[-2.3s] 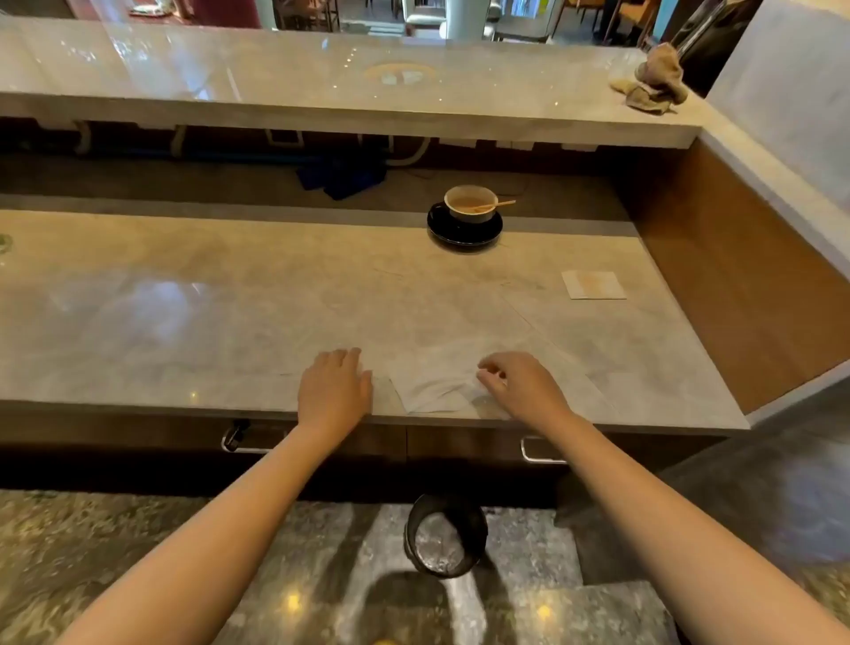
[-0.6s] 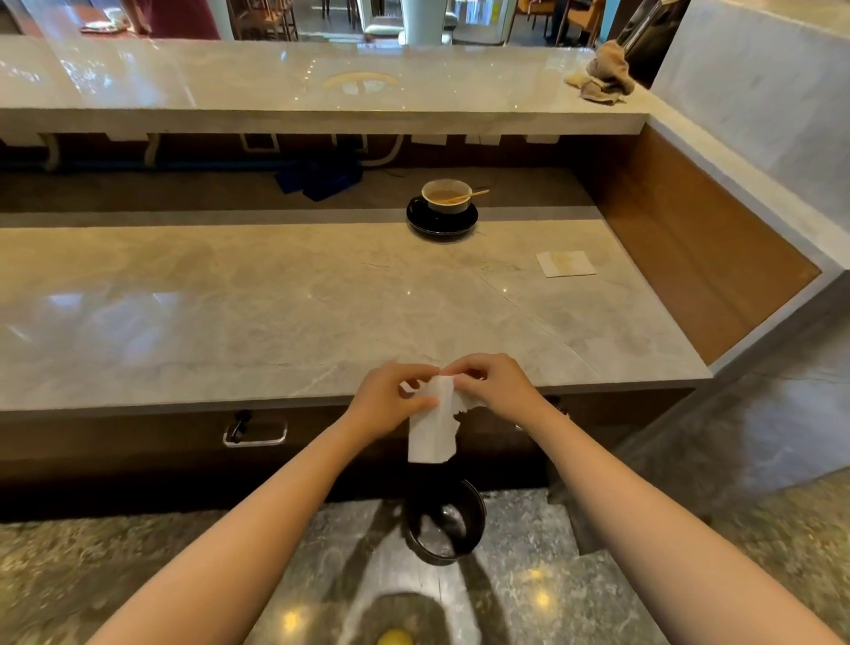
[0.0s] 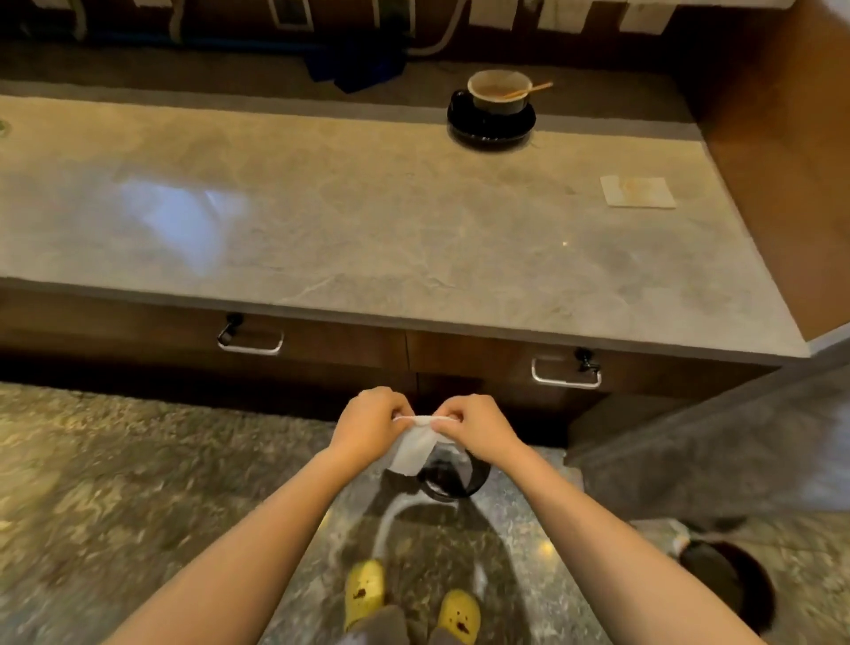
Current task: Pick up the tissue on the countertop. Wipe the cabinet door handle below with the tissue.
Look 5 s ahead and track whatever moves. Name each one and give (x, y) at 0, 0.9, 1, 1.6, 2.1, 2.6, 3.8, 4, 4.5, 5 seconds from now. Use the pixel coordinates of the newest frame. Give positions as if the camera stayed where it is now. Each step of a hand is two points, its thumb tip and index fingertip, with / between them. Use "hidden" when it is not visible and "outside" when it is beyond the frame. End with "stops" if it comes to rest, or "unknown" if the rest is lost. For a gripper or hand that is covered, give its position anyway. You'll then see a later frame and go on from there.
white tissue: (417, 443) (423, 403) (426, 397) (435, 400) (438, 389) (421, 382) (397, 361) (396, 357) (395, 368) (394, 357)
left hand: (414, 415)/(414, 418) (412, 394)/(411, 396) (416, 391)/(415, 394) (430, 396)/(435, 401) (373, 339)/(365, 320) stops
right hand: (434, 422)/(429, 425) (430, 391)/(429, 387) (429, 386)/(429, 383) (434, 382)/(433, 384) (456, 373)/(450, 379) (425, 362)/(424, 364) (395, 346)/(396, 341) (397, 348)/(398, 346) (398, 363)/(397, 361) (396, 347)/(397, 348)

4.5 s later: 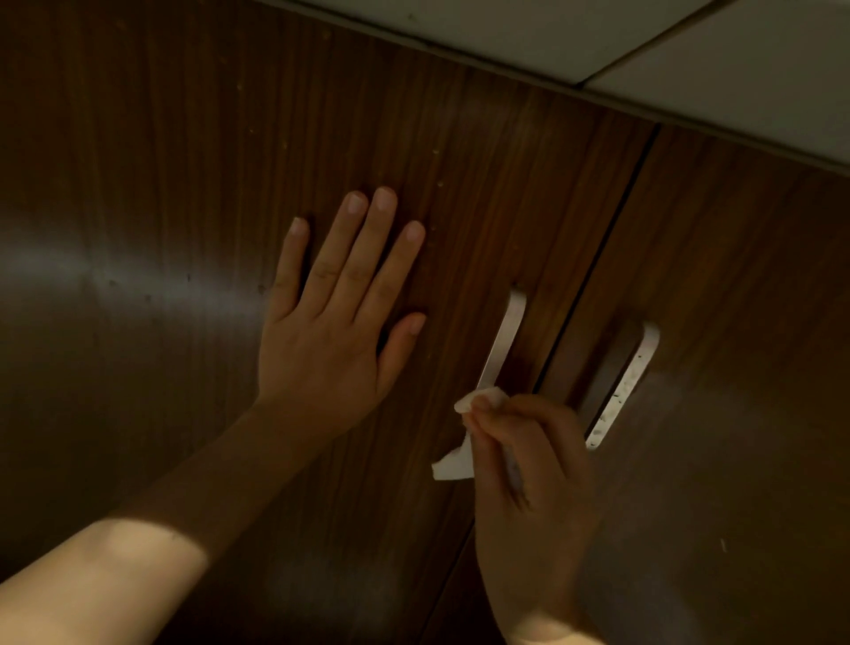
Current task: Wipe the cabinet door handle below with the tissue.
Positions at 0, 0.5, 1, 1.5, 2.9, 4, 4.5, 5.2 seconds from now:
white tissue: (467, 432) (505, 347) (459, 464) (443, 449) (468, 446) (468, 443) (511, 316) (504, 379)
right hand: (475, 418)/(475, 406) (502, 323)/(508, 326) (456, 442)/(451, 439) (468, 425)/(485, 421) (489, 399)/(461, 398) (477, 419)/(459, 399) (530, 283)/(522, 269) (507, 383)/(487, 360)

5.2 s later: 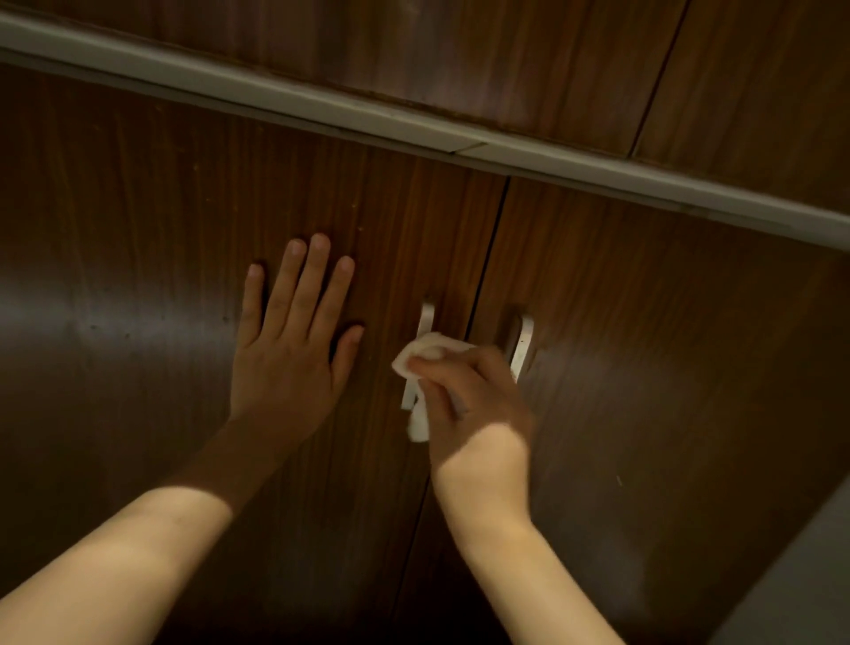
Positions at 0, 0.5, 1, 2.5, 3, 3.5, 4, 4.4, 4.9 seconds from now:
white tissue: (422, 370) (518, 318) (517, 351) (547, 384) (533, 337) (515, 346) (526, 444) (475, 436) (417, 438)
right hand: (425, 372)/(409, 357) (523, 310)/(508, 304) (519, 342)/(524, 321) (546, 394)/(538, 378) (548, 327)/(533, 311) (532, 353)/(521, 326) (527, 436)/(531, 421) (485, 424)/(490, 423) (432, 428)/(434, 425)

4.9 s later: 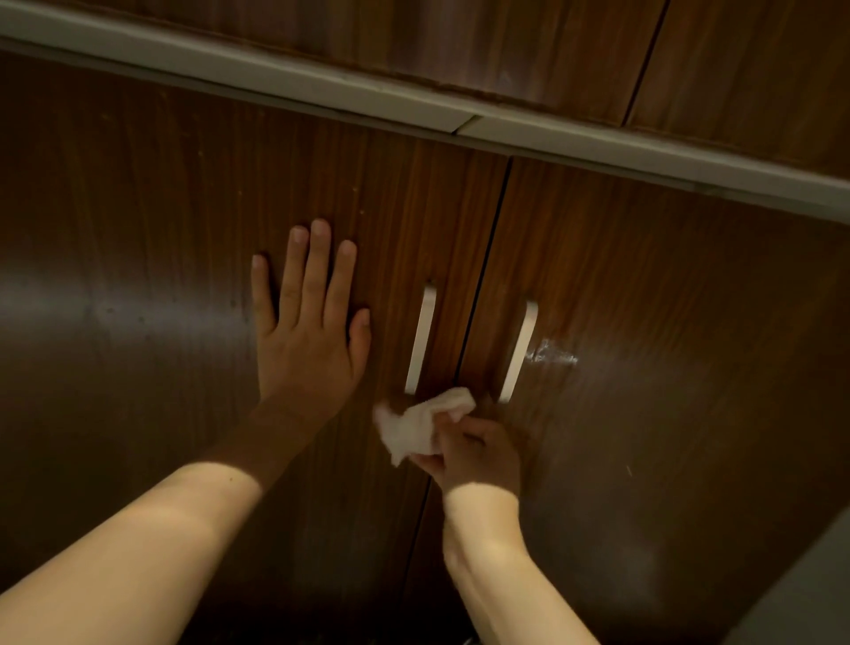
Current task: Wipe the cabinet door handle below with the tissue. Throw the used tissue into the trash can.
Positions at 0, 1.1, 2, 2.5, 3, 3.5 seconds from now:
white tissue: (421, 423) (393, 415) outside outside outside (805, 495)
left hand: (363, 297)/(336, 231) (360, 303)/(331, 232) (372, 367)/(350, 290) (357, 383)/(343, 294) unknown
right hand: (436, 413)/(438, 410) (405, 415)/(393, 389) outside outside outside outside/(813, 512)

